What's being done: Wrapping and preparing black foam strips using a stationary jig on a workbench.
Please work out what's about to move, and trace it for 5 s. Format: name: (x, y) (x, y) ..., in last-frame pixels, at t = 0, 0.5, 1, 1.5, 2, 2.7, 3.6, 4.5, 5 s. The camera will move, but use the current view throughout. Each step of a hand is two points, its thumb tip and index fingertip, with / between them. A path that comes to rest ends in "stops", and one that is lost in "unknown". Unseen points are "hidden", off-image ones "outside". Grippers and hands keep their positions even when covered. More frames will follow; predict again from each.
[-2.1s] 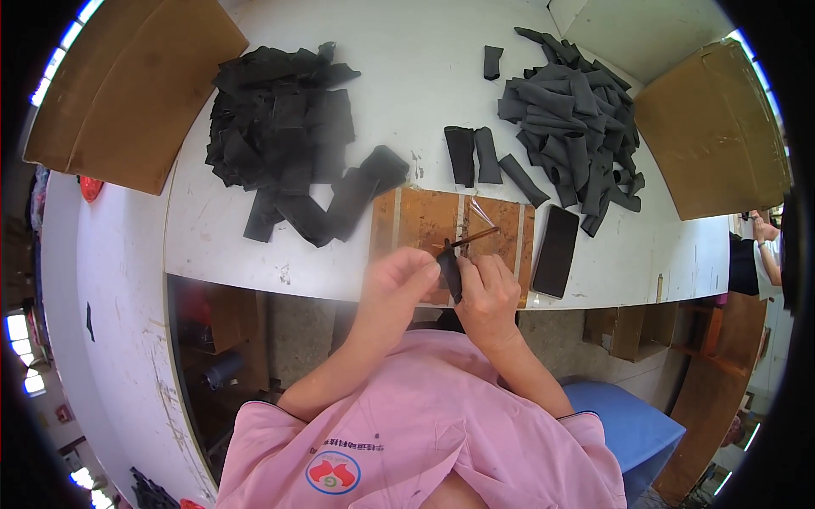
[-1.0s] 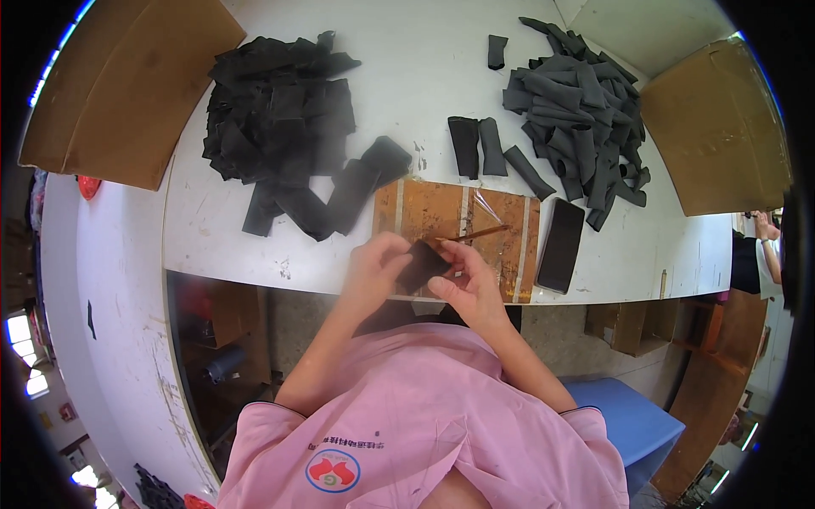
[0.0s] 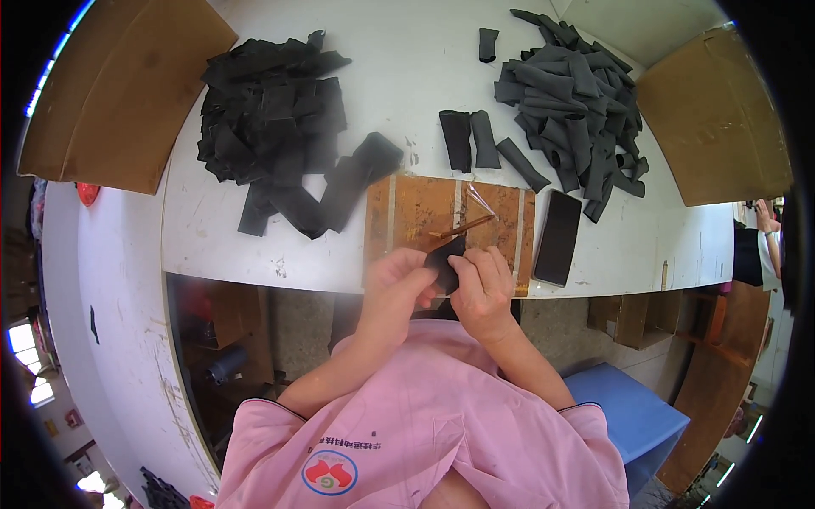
dark gray fabric sleeve: (444, 262) (432, 236) (436, 263) (464, 245) (462, 290) (434, 219) (445, 229) (462, 235) (472, 240)
left hand: (432, 265)/(433, 267) (424, 260)/(426, 257) (418, 257)/(419, 245) (455, 285)/(456, 256) (455, 297)/(457, 244) (417, 206)/(445, 181) (480, 234)/(473, 219) (490, 237)/(480, 229) (494, 241)/(498, 227)
right hand: (459, 274)/(459, 261) (447, 268)/(449, 256) (447, 264)/(441, 271) (480, 269)/(484, 271) (491, 269)/(493, 273) (463, 204)/(464, 226) (458, 239)/(473, 232) (453, 240)/(453, 234) (459, 243)/(458, 232)

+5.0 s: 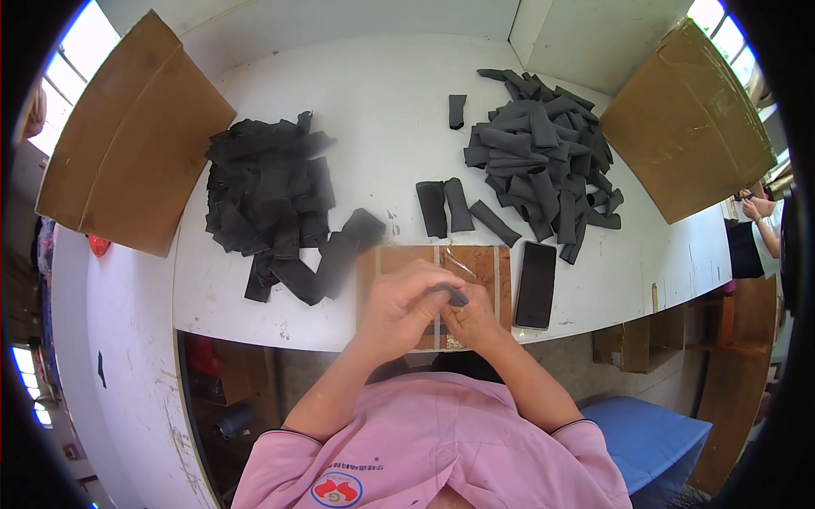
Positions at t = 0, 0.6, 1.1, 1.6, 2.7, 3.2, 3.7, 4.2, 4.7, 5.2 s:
dark gray fabric sleeve: (452, 296) (424, 293) (539, 141) (514, 174) stops
dark gray fabric sleeve: (336, 261) (336, 261) (336, 226) (338, 191) (384, 322) (375, 323) (369, 323) (375, 328) (372, 329) (374, 337)
left hand: (455, 296)/(459, 284) (394, 280)/(406, 278) (352, 230)/(336, 213) (330, 216)/(325, 214) (357, 323)/(359, 321) (355, 336)/(354, 338) (353, 331)/(355, 331) (357, 340)/(354, 336) stops
right hand: (437, 301)/(435, 291) (429, 306)/(448, 305) (506, 204)/(495, 226) (414, 323)/(417, 331) (384, 322)/(377, 308) (385, 328)/(374, 308) (380, 331)/(372, 311) (386, 330)/(379, 312) (384, 330)/(377, 312) (384, 336)/(373, 321)

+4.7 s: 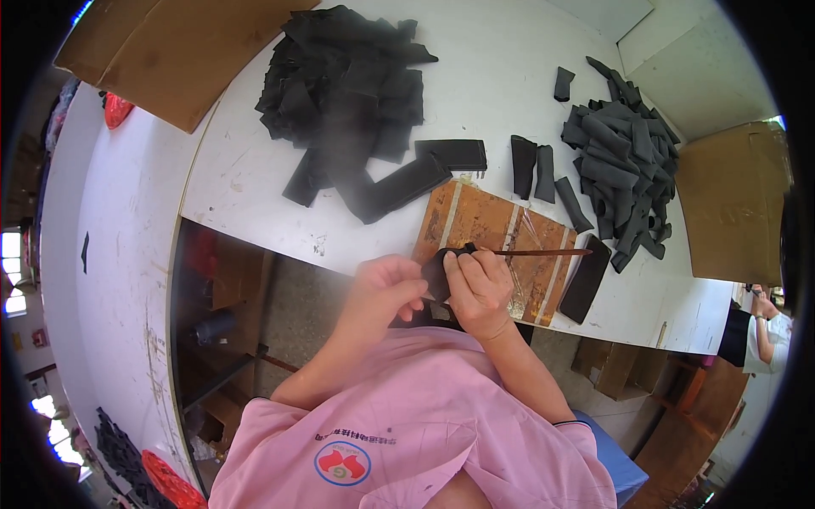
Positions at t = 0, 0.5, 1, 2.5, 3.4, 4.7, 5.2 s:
dark gray fabric sleeve: (439, 272) (440, 281) hidden (494, 298) (507, 247) (507, 244) (656, 136)
left hand: (424, 283)/(420, 281) (422, 279)/(421, 281) (433, 277)/(427, 275) (505, 315)/(512, 282) (519, 229)/(528, 198) (535, 238)/(538, 233) (470, 142)/(464, 120)
right hand: (452, 277)/(453, 255) (447, 283)/(444, 264) (438, 272)/(436, 261) (528, 293)/(526, 297) (538, 227)/(528, 241) (515, 262)/(527, 264) (637, 159)/(604, 180)

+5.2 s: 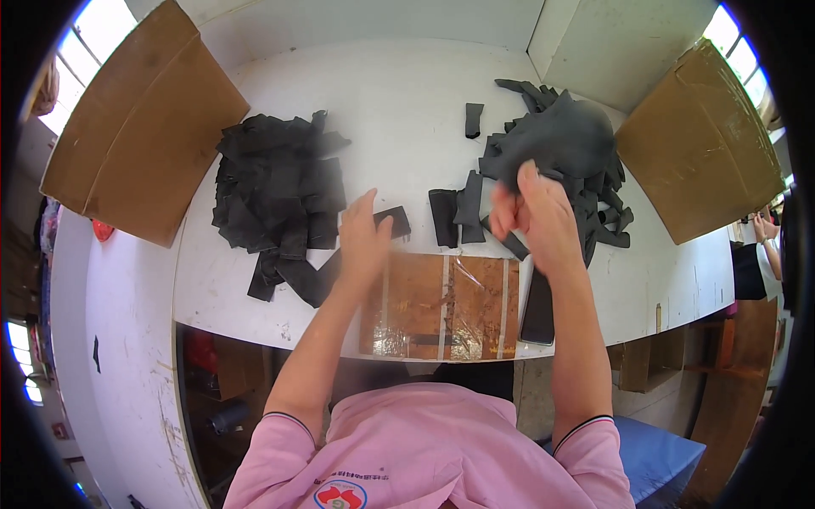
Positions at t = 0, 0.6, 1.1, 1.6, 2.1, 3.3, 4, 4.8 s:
dark gray fabric sleeve: (560, 134) (532, 126) stops
dark gray fabric sleeve: (329, 274) (407, 301) (401, 295) (393, 298) (378, 322) (385, 388) (421, 360) (454, 317)
left hand: (384, 215)/(373, 196) (408, 298)/(401, 276) (390, 351)/(382, 325) (389, 340)/(383, 328) (389, 342)/(385, 337) (370, 398)/(385, 363) (413, 369)/(419, 342) (435, 307)/(458, 281)
right hand: (520, 174)/(498, 209) (396, 339)/(395, 328) (408, 301)/(398, 302) (402, 302)/(392, 304) (387, 346)/(396, 334) (393, 378)/(400, 381) (435, 353)/(436, 357) (462, 297)/(461, 308)

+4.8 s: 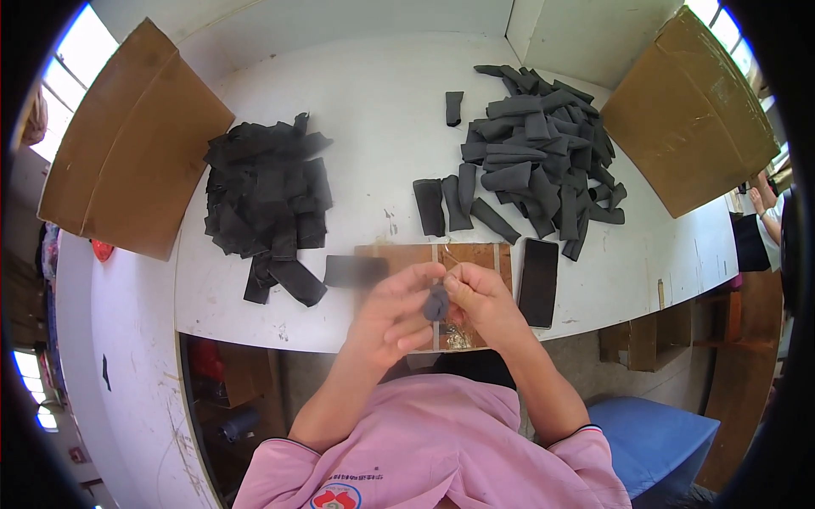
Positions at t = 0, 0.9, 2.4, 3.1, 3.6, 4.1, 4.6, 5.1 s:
dark gray fabric sleeve: (436, 303) (413, 280) (430, 277) (410, 279) (405, 285) (421, 287) (554, 93) (506, 107)
dark gray fabric sleeve: (357, 271) (357, 271) (357, 271) (357, 271) (357, 271) (357, 271) (363, 271) (414, 317)
left hand: (415, 293)/(438, 266) (390, 281)/(407, 255) (449, 291)/(445, 281) (393, 273)/(403, 264) (392, 277)/(396, 273) (415, 285)/(415, 271) (351, 260)/(341, 251) (401, 318)/(390, 310)
right hand: (446, 282)/(446, 294) (422, 271)/(425, 289) (423, 303)/(428, 287) (417, 298)/(433, 298) (413, 301)/(430, 295) (422, 298)/(443, 298) (511, 156)/(489, 183) (378, 350)/(373, 337)

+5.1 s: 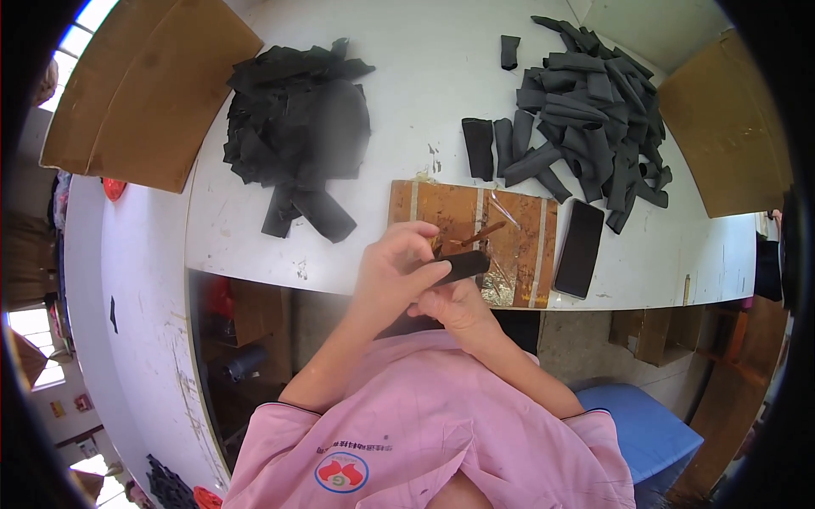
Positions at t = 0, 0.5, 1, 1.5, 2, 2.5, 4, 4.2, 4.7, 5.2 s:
dark gray fabric sleeve: (456, 267) (435, 255) (416, 251) (427, 240) (425, 241) (393, 248) (395, 262) (397, 253) (431, 293) (503, 289)
left hand: (442, 267)/(431, 257) (417, 267)/(410, 266) (402, 259)/(399, 257) (401, 271)/(403, 256) (400, 267)/(402, 260) (400, 271)/(396, 262) (402, 268)/(399, 256) (388, 264)/(389, 249) (433, 303)/(438, 270) (472, 268)/(505, 229)
right hand: (412, 301)/(405, 284) (418, 284)/(406, 296) (447, 255)/(437, 260) (431, 257)/(418, 260) (424, 257)/(412, 260) (416, 276)/(418, 262) (413, 265)/(414, 263) (409, 260)/(410, 273) (454, 283)/(452, 282) (520, 241)/(526, 247)

